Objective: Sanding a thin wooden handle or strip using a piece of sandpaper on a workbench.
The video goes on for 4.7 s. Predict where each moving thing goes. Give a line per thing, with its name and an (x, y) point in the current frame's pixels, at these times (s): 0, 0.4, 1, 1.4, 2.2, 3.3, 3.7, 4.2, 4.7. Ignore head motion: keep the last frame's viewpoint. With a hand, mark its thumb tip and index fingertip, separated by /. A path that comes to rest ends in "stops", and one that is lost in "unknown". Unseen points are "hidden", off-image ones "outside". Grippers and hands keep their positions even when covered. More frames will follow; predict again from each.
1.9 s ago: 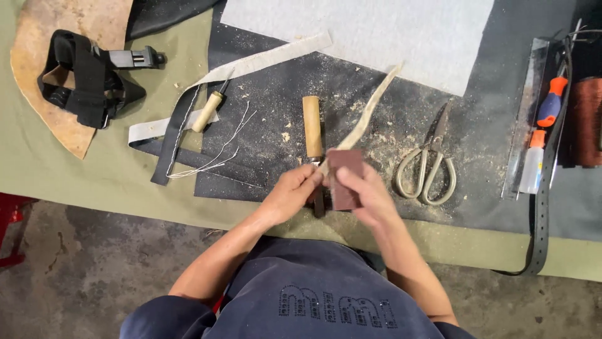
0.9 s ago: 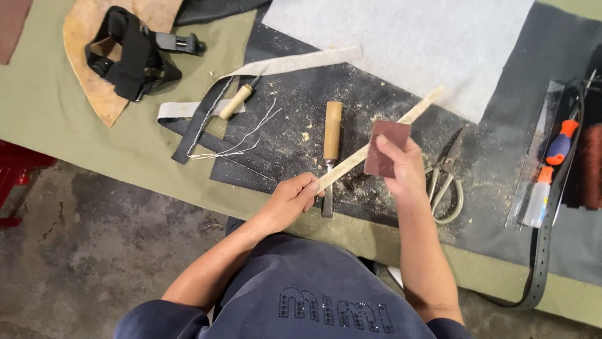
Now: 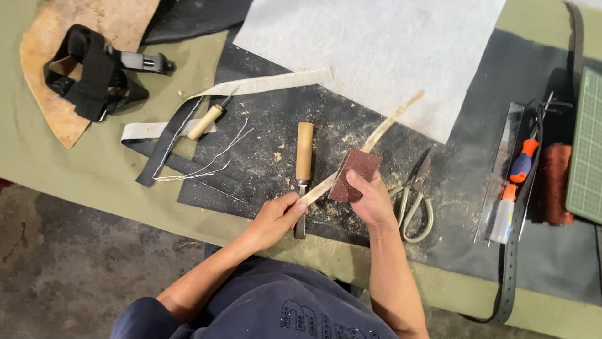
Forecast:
thin pale strip: (362, 152) (356, 155) (333, 186) (334, 163) (306, 156) (330, 164) (322, 180) (335, 151) (313, 175)
folded reddish-brown sandpaper: (355, 176) (342, 183) (396, 150) (308, 207) (387, 161) (305, 190) (406, 148) (307, 203) (396, 136)
left hand: (304, 206)/(300, 220) (301, 202)/(303, 214) (276, 221)/(274, 238) (286, 205)/(288, 218) (247, 205)/(255, 217) (264, 211)/(267, 224) (251, 213)/(257, 226) (276, 203)/(282, 214) (235, 222)/(239, 235)
right hand: (350, 170)/(353, 166) (326, 190)/(329, 178) (393, 137)/(396, 146) (291, 203)/(298, 201) (373, 168)/(378, 172) (293, 185)/(301, 178) (404, 135)/(408, 138) (290, 201)/(299, 189) (388, 126)/(397, 128)

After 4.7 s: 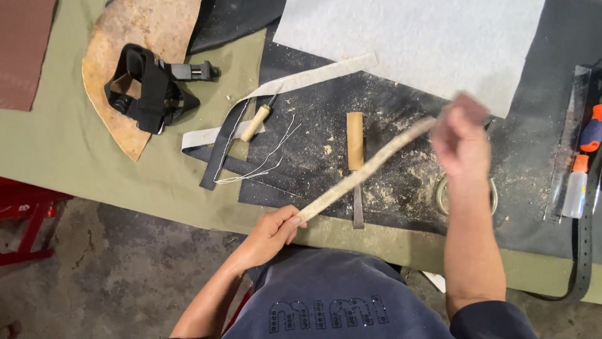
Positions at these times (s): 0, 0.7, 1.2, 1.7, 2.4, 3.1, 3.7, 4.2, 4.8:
thin pale strip: (370, 167) (372, 161) (391, 150) (358, 143) (358, 141) (364, 154) (378, 175) (362, 184) (356, 187)
folded reddish-brown sandpaper: (458, 120) (416, 140) (365, 182) (412, 167) (442, 146) (491, 124) (474, 146) (375, 181) (383, 173)
left hand: (298, 218)/(302, 230) (301, 211)/(306, 221) (329, 195)/(335, 206) (307, 191)/(312, 202) (310, 193)/(315, 204) (314, 205)/(316, 217) (309, 215)/(312, 228) (298, 226)/(299, 237) (329, 210)/(332, 223)
right hand: (450, 110)/(458, 111) (406, 132)/(413, 130) (350, 177)/(358, 173) (397, 188)/(393, 177) (426, 178)/(424, 167) (475, 120)/(469, 121) (460, 139)/(459, 145) (358, 178)/(362, 172) (359, 171)/(374, 169)

